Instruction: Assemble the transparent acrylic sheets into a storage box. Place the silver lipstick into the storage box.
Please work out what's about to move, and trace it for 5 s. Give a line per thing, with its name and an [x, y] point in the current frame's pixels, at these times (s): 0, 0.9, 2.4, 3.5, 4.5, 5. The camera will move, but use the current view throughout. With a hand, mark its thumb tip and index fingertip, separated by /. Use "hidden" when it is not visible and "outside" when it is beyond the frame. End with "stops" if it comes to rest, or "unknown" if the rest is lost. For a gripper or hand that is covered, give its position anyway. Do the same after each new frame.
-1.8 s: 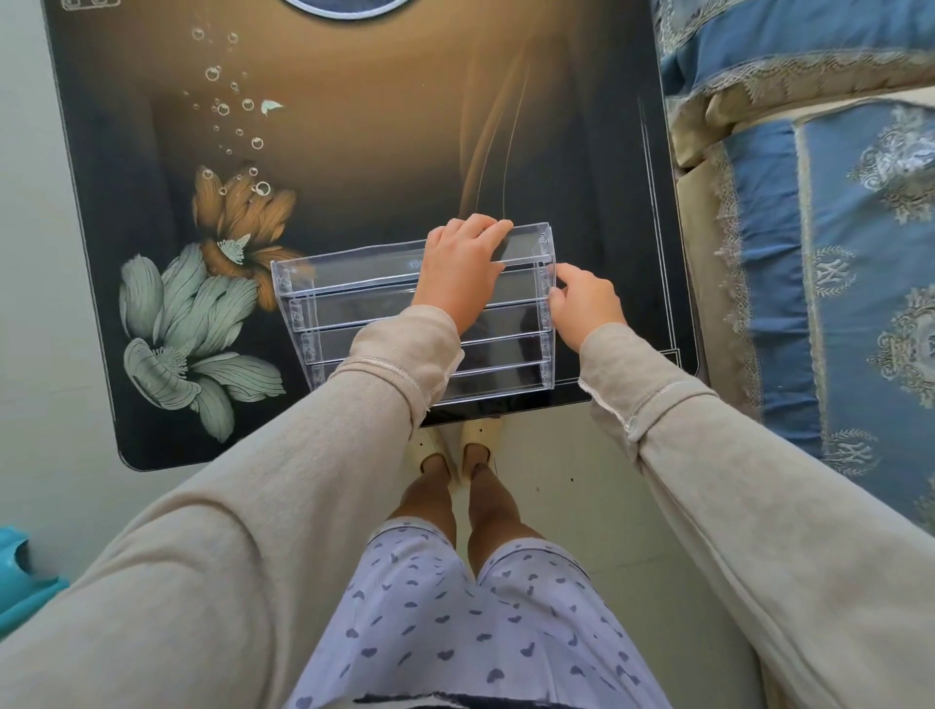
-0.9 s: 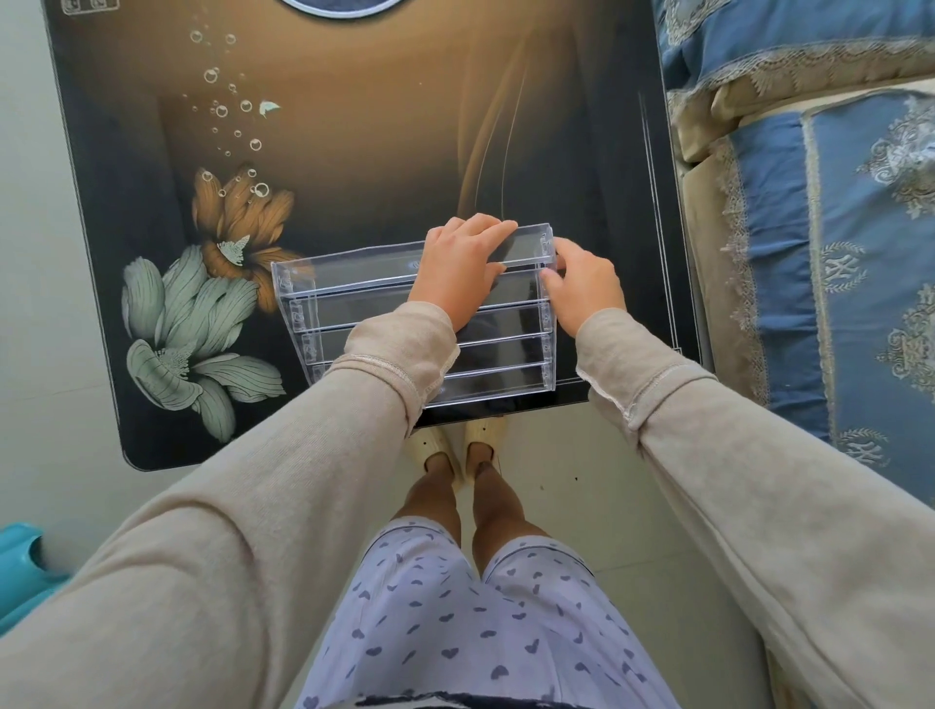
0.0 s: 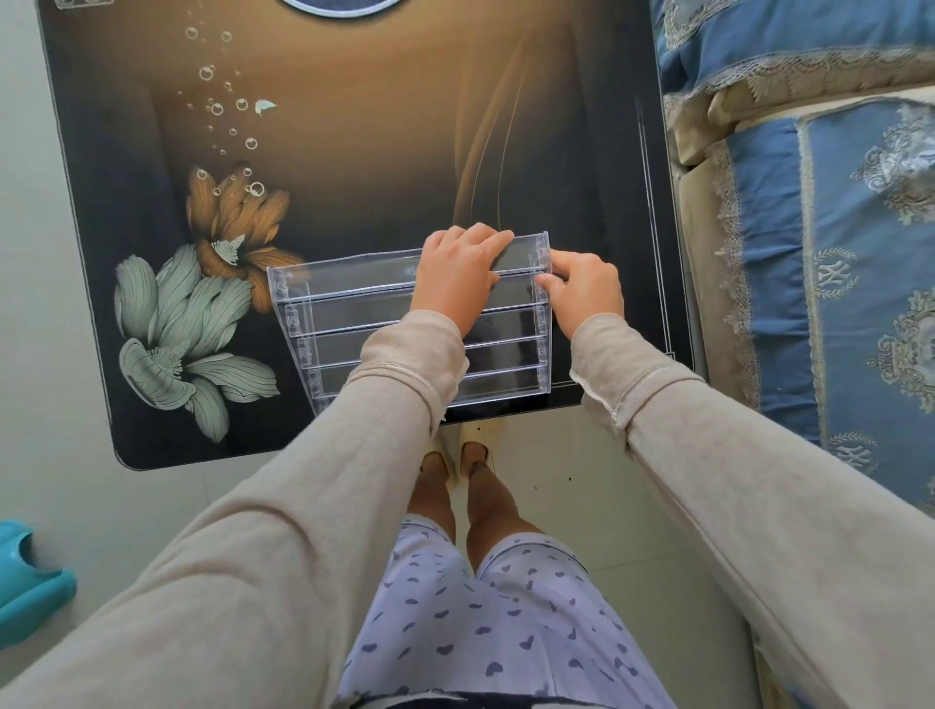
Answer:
clear acrylic tiered storage box: [416, 325] [428, 291] [428, 291] [428, 291] hidden hidden
left hand: [494, 265]/[504, 221] [312, 558]/[330, 546] outside outside outside outside
right hand: [539, 269]/[535, 257] [558, 523]/[555, 506] [266, 577]/[274, 569] outside outside outside

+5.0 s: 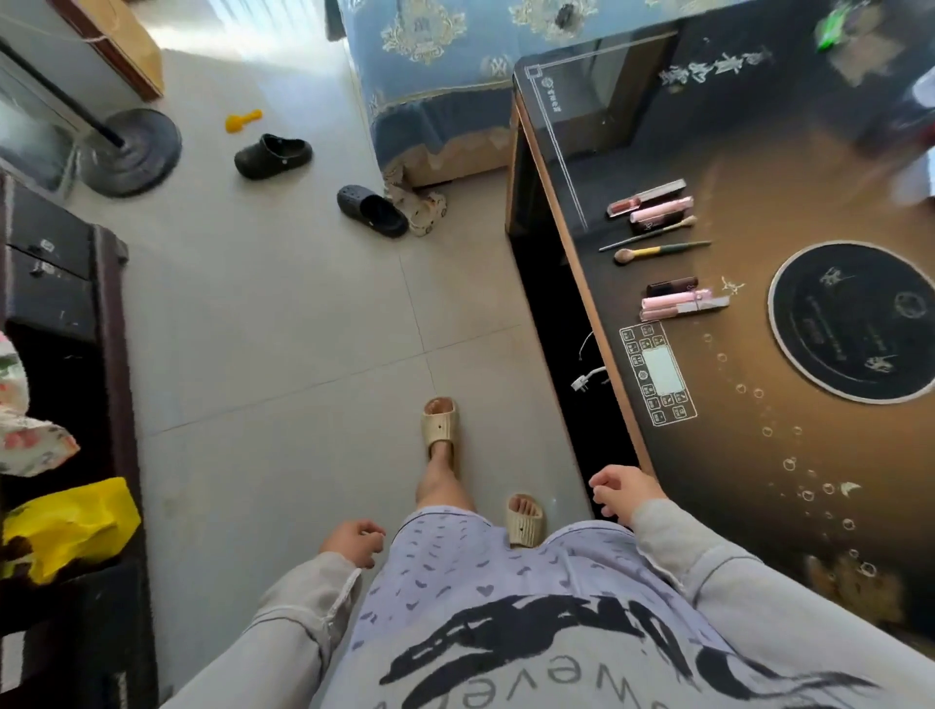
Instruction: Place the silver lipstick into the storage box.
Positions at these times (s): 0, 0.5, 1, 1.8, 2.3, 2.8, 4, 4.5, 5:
silver-capped red lipstick: [646, 197] [646, 197] [646, 197] [646, 197] [664, 191] [639, 189] [624, 315] [585, 415] [616, 552]
silver-capped nude lipstick: [685, 308] [685, 308] [685, 308] [685, 308] [689, 311] [693, 330] [454, 445] [408, 587] [404, 707]
left hand: [375, 540]/[384, 537] [412, 291]/[420, 300] [445, 281]/[444, 292] [606, 193]/[602, 204] [651, 193]/[649, 193] [618, 190]/[626, 186] [617, 297]/[625, 308] [585, 400]/[588, 409] [615, 541]/[619, 542]
right hand: [599, 490]/[586, 488] [562, 471]/[559, 475] [602, 388]/[595, 374] [649, 333]/[652, 344] [682, 313]/[675, 324] [664, 330]/[671, 348] [442, 437]/[438, 436] [402, 575]/[402, 575] [402, 687]/[401, 685]

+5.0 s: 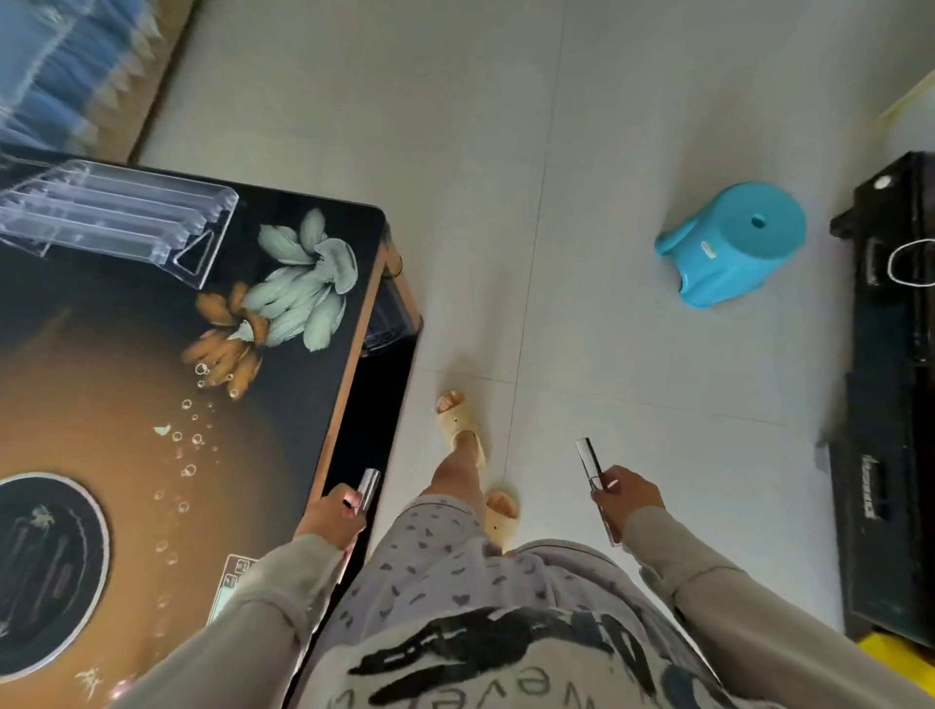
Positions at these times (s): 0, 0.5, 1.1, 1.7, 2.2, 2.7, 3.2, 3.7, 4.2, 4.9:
silver-capped red lipstick: [362, 500] [411, 292] [434, 219] [383, 172] [301, 105] [309, 123] [245, 119] [196, 122] [234, 120] [23, 170]
silver-capped nude lipstick: [596, 479] [620, 360] [617, 177] [537, 83] [446, 23] outside outside [146, 27] [58, 75] outside
left hand: [356, 516]/[355, 502] [406, 302]/[404, 298] [428, 238]/[431, 230] [386, 180]/[384, 190] [301, 110]/[296, 118] [317, 124]/[320, 142] [255, 118]/[258, 139] [206, 122]/[216, 143] [239, 111]/[255, 127] [42, 177]/[37, 199]
right hand: [593, 488]/[594, 489] [617, 368]/[623, 373] [617, 188]/[619, 195] [541, 92]/[543, 100] [456, 34]/[460, 40] outside outside [168, 29]/[163, 21] [69, 67]/[66, 67] outside

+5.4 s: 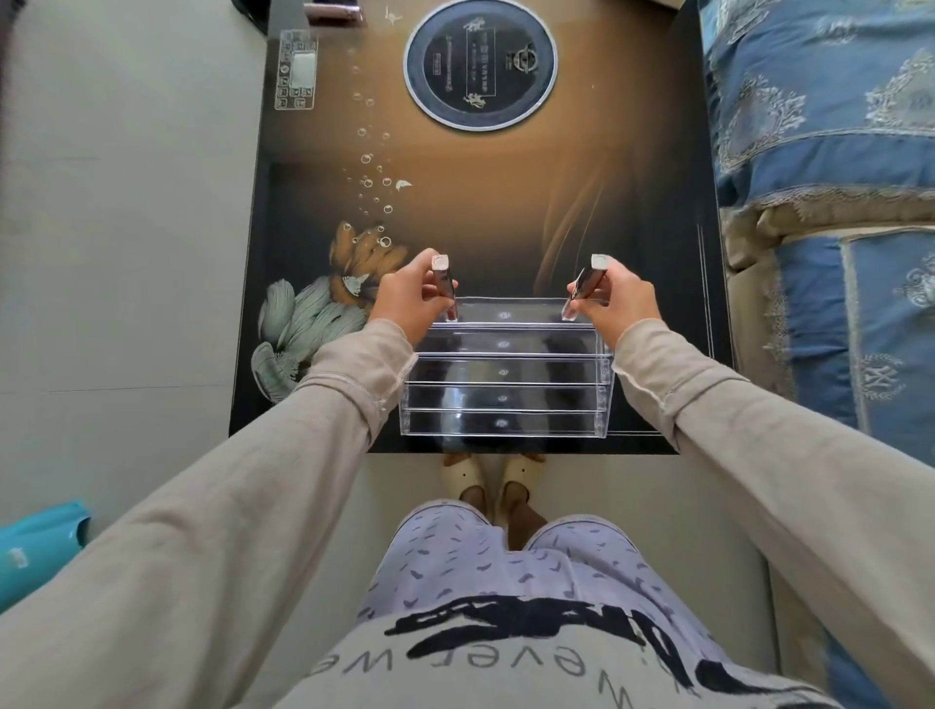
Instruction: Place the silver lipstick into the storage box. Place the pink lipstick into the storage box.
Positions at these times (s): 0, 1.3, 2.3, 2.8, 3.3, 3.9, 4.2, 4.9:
left hand: [444, 300]/[445, 278] [447, 314]/[454, 301] [390, 393]/[388, 364] [374, 521]/[388, 518] [404, 646]/[413, 634] outside outside outside
right hand: [575, 302]/[581, 267] [568, 315]/[568, 302] [635, 421]/[631, 401] [616, 520]/[610, 516] [578, 490]/[577, 486] [441, 528]/[444, 558] [401, 556]/[401, 575] [284, 554]/[296, 551]

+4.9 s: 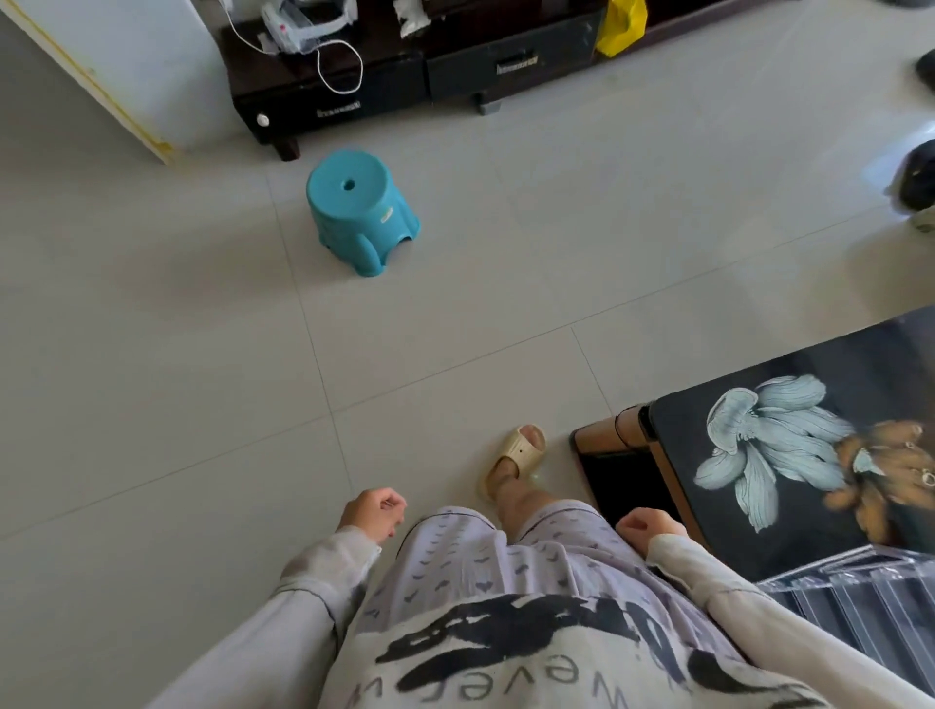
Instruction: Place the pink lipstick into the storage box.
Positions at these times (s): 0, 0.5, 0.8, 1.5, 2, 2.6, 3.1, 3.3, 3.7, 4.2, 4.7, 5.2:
left hand: [394, 510]/[405, 514] [431, 376]/[433, 383] [475, 256]/[478, 267] [625, 123]/[640, 118] [722, 118]/[727, 121] outside outside outside outside outside outside outside
right hand: [620, 529]/[613, 532] [653, 362]/[636, 362] [657, 331]/[653, 314] [709, 291]/[694, 293] [880, 231]/[876, 221] [920, 227]/[912, 219] outside outside outside outside outside outside

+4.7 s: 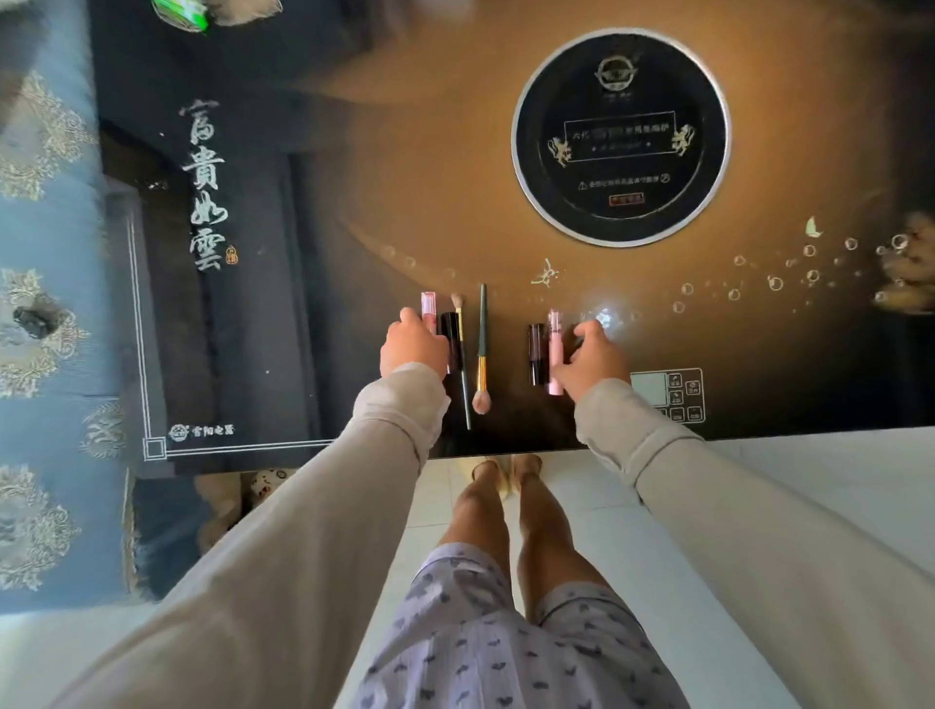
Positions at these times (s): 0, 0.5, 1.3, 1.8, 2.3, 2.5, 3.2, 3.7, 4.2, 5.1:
pink lipstick tube: [430, 316] [418, 407] [428, 494] [633, 500] [759, 554] [865, 568] outside outside outside outside
pink lipstick tube: [555, 351] [625, 405] [701, 629] outside outside outside outside outside outside outside
left hand: [424, 333]/[414, 329] [429, 415]/[411, 401] [436, 502]/[426, 491] [636, 515]/[637, 482] [758, 567]/[754, 553] [842, 571]/[867, 582] outside outside outside outside
right hand: [559, 361]/[573, 336] [605, 423]/[617, 406] [679, 636]/[684, 617] outside outside outside outside outside outside outside

